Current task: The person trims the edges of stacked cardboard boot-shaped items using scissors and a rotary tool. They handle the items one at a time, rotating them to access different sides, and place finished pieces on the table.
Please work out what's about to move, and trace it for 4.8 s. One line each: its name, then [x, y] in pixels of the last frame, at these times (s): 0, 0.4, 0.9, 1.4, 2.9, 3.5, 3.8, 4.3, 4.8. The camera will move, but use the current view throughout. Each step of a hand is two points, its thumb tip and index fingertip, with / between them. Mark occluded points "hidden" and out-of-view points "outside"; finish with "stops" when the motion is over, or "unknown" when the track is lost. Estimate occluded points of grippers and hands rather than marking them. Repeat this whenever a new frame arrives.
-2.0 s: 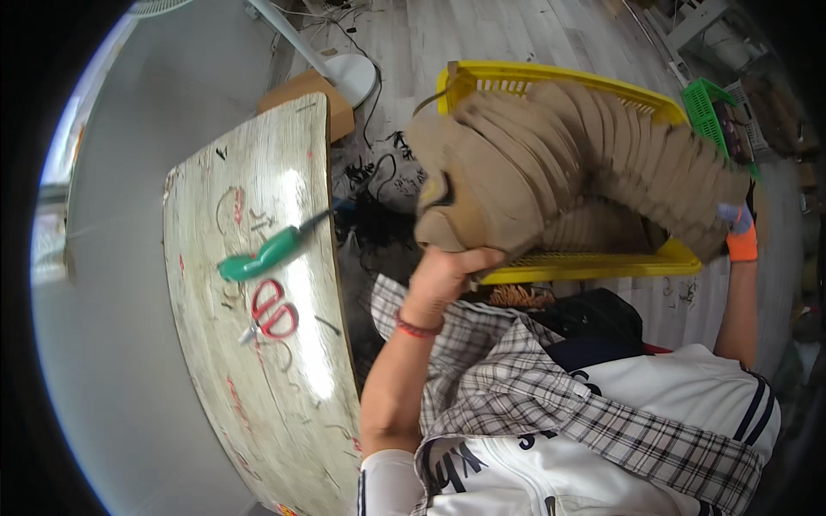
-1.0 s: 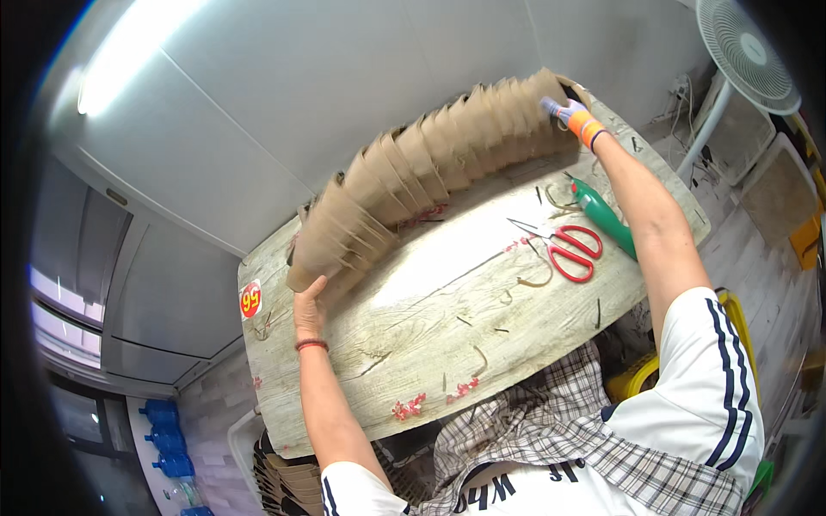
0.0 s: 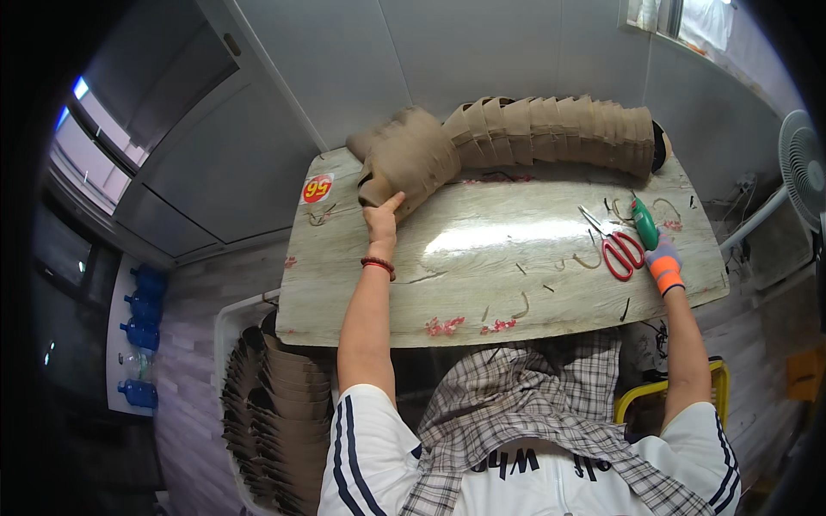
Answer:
long stack of tan boot uppers: [542, 132] [559, 132] stops
green electric cutter: [644, 226] [654, 232] [649, 304] [658, 421] [619, 392] [642, 427] [633, 430] [641, 409] [637, 426]
small stack of tan boot uppers: [398, 168] [376, 200] [364, 293] [449, 309] [465, 309] [454, 317] [460, 320] [452, 314] [458, 319]
left hand: [404, 195]/[394, 187] [360, 224]/[348, 209] [296, 316]/[310, 297] [371, 313]/[394, 298] [437, 356]/[429, 319] [379, 321]/[406, 307] [388, 324]/[413, 307] [400, 351]/[408, 316] [386, 331]/[408, 310]
right hand: [649, 251]/[658, 229] [638, 239]/[650, 238] [630, 287]/[640, 277] [609, 365]/[634, 338] [567, 353]/[580, 325] [596, 372]/[613, 341] [586, 381]/[603, 345] [586, 364]/[601, 332] [595, 376]/[612, 345]

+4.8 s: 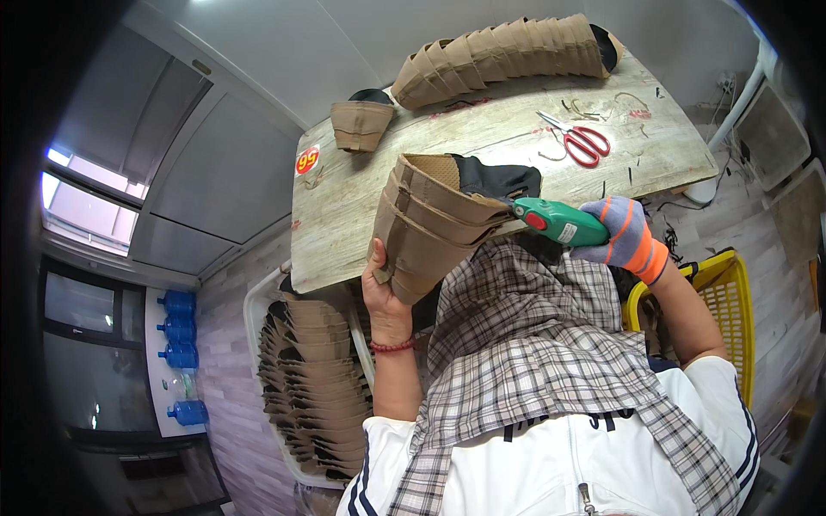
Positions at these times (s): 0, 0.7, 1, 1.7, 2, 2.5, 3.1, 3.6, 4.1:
green electric cutter: [560, 223] [555, 220] [540, 217] [513, 195] [490, 177] [528, 177] [512, 200] [522, 191] [521, 177]
small stack of tan boot uppers: [432, 222] [438, 221] [435, 213] [414, 196] [407, 204] [310, 204] [399, 190] [422, 172] [437, 181]
left hand: [369, 242]/[387, 222] [372, 240]/[391, 221] [390, 247]/[400, 221] [447, 263]/[438, 250] [439, 281]/[439, 262] [320, 238]/[308, 241] [390, 227]/[368, 200] [448, 231]/[435, 215] [455, 258]/[454, 235]
right hand: [575, 255]/[583, 219] [572, 252]/[578, 217] [551, 253]/[559, 215] [521, 233]/[537, 214] [501, 207]/[519, 205] [535, 203]/[552, 203] [521, 238]/[533, 213] [529, 230]/[546, 215] [529, 208]/[546, 214]

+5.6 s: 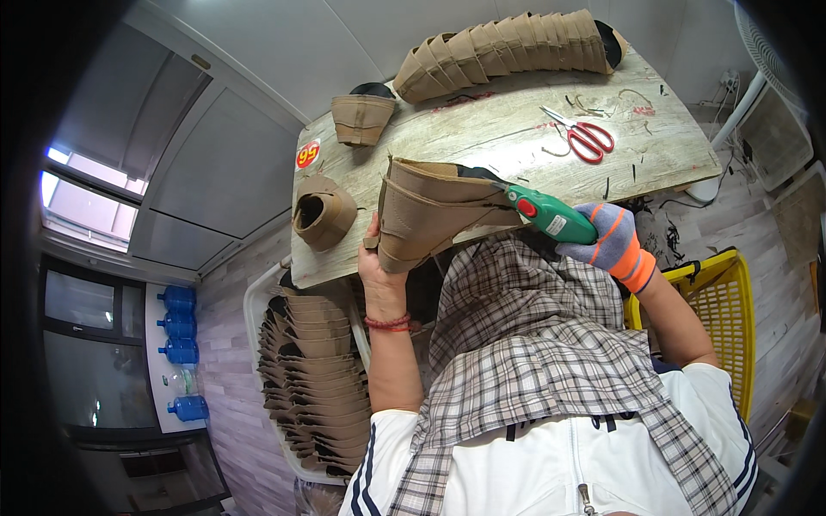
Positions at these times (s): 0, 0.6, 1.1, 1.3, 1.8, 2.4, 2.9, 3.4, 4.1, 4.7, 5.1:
green electric cutter: [550, 217] [530, 210] [549, 216] [543, 216] [529, 194] [517, 211] [520, 197] [563, 179] [536, 198] [552, 210] [548, 212]
small stack of tan boot uppers: [429, 209] [426, 203] [421, 204] [427, 205] [427, 190] [399, 207] [428, 196] [327, 205] [267, 184] [408, 194] [416, 194]
left hand: [369, 216]/[384, 201] [371, 211]/[389, 192] [358, 212]/[375, 197] [369, 210]/[387, 195] [398, 209]/[402, 183] [379, 226]/[367, 201] [418, 218]/[405, 193] [345, 256]/[328, 241] [254, 187]/[258, 172] [352, 202]/[363, 187] [361, 202]/[373, 186]
right hand: [560, 252]/[569, 221] [539, 251]/[550, 215] [561, 249]/[570, 215] [556, 249]/[563, 214] [539, 235]/[553, 214] [527, 249]/[541, 220] [529, 232]/[544, 214] [565, 210]/[578, 203] [542, 230]/[558, 214] [559, 244]/[574, 215] [556, 245]/[566, 215]

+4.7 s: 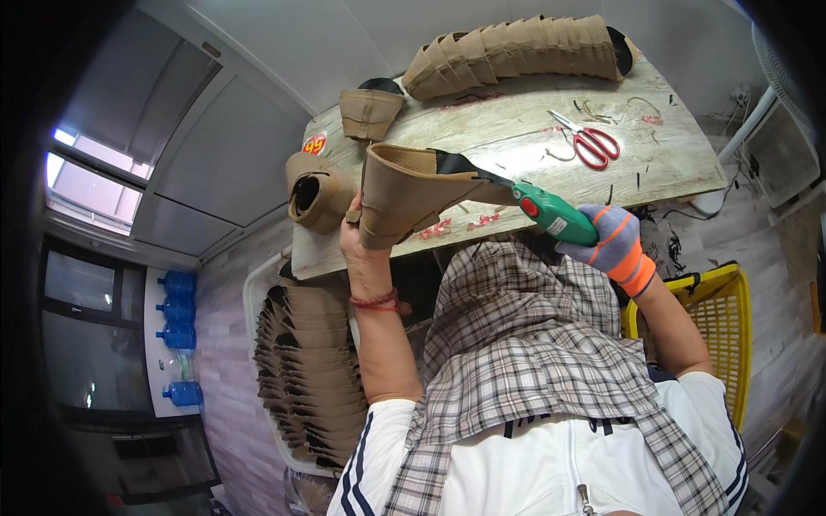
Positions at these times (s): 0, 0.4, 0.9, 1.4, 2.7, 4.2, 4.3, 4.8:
green electric cutter: [554, 214] [549, 216] [535, 221] [518, 200] [521, 167] [578, 186] [575, 187] [554, 196]
small stack of tan boot uppers: [410, 191] [418, 192] [424, 198] [421, 173] [440, 168] [310, 171] stops
nested pair of tan boot uppers: [370, 111] [370, 111] [370, 111] [370, 111] [370, 111] [374, 107] [378, 107] [375, 170]
left hand: [354, 197]/[366, 183] [363, 197]/[376, 182] [370, 197]/[385, 184] [394, 186]/[395, 160] [454, 236]/[467, 215] [367, 111]/[372, 116] [370, 111]/[373, 113] [323, 180]/[339, 165]
right hand: [559, 249]/[575, 221] [556, 250]/[567, 220] [546, 253]/[555, 219] [525, 243]/[539, 208] [528, 206]/[538, 200] [579, 209]/[589, 211] [578, 212]/[589, 214] [560, 226]/[575, 193]

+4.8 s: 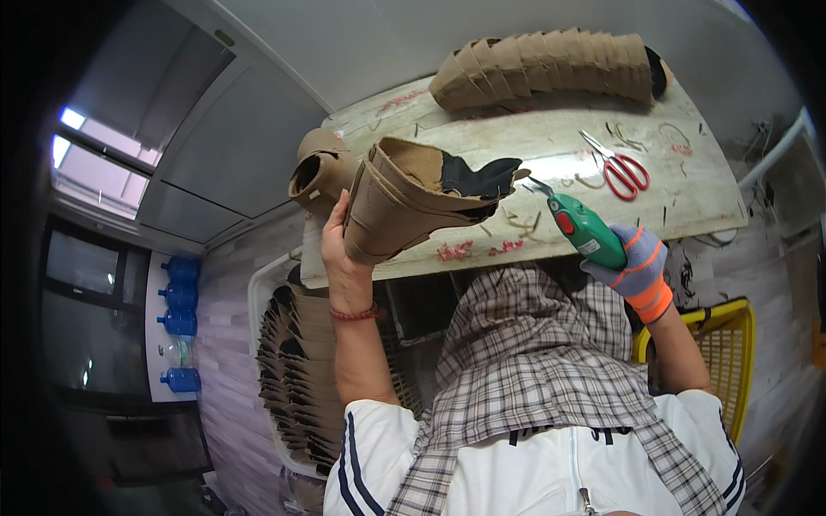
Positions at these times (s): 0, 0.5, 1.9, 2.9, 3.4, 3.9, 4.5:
green electric cutter: [585, 232] [593, 256] [571, 236] [581, 238] [584, 240] [581, 223] [599, 254]
nested pair of tan boot uppers: [407, 200] [440, 223] [442, 171] [261, 155] [301, 146] [357, 151] [456, 201]
left hand: [342, 193]/[359, 178] [378, 213]/[401, 201] [457, 233]/[447, 213] [276, 174]/[260, 174] [298, 156]/[287, 152] [291, 153]/[308, 136] [400, 191]/[420, 181]
right hand: [587, 263]/[607, 232] [599, 286]/[622, 260] [571, 273]/[588, 254] [581, 268]/[593, 254] [580, 272]/[594, 257] [581, 264]/[602, 233] [602, 285]/[626, 259]

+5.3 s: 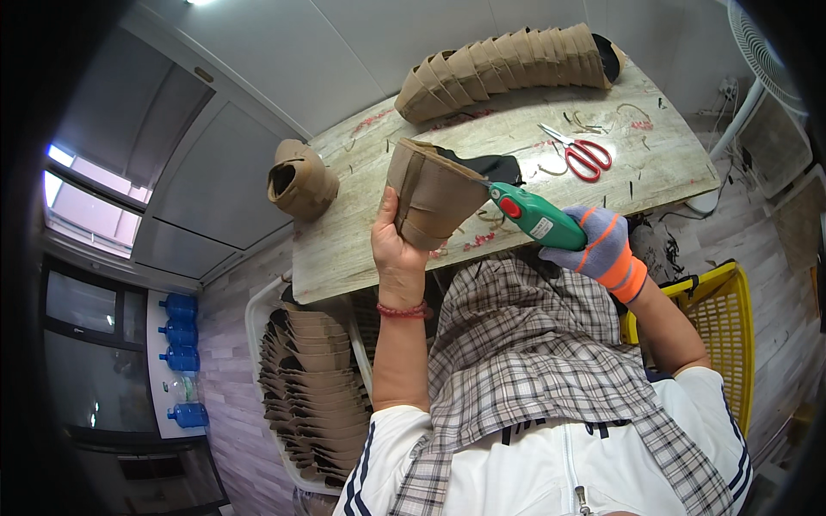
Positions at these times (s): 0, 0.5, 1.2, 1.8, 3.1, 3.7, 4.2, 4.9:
long stack of tan boot uppers: [506, 64] [506, 64] [506, 64] [506, 64] [506, 64] [506, 64] [515, 66] [523, 64]
green electric cutter: [536, 217] [523, 200] [533, 162] [541, 228] [564, 203] [569, 200] [585, 205] [572, 198]
nested pair of tan boot uppers: [436, 193] [432, 172] [451, 162] [414, 207] [248, 170] [292, 168] stops
small stack of tan boot uppers: hidden hidden hidden [417, 96] [417, 96] [417, 96] [447, 103] [392, 189]
left hand: [385, 190]/[404, 172] [425, 204]/[418, 176] [469, 224]/[469, 215] [363, 206]/[379, 190] [273, 186]/[260, 185] [326, 147]/[317, 146] [447, 118]/[442, 112] [340, 217]/[351, 202]
right hand: [543, 257]/[557, 222] [534, 240]/[545, 213] [534, 198]/[549, 197] [549, 262]/[564, 231] [567, 238]/[575, 218] [570, 230]/[582, 213] [581, 232]/[593, 220] [573, 230]/[592, 204]

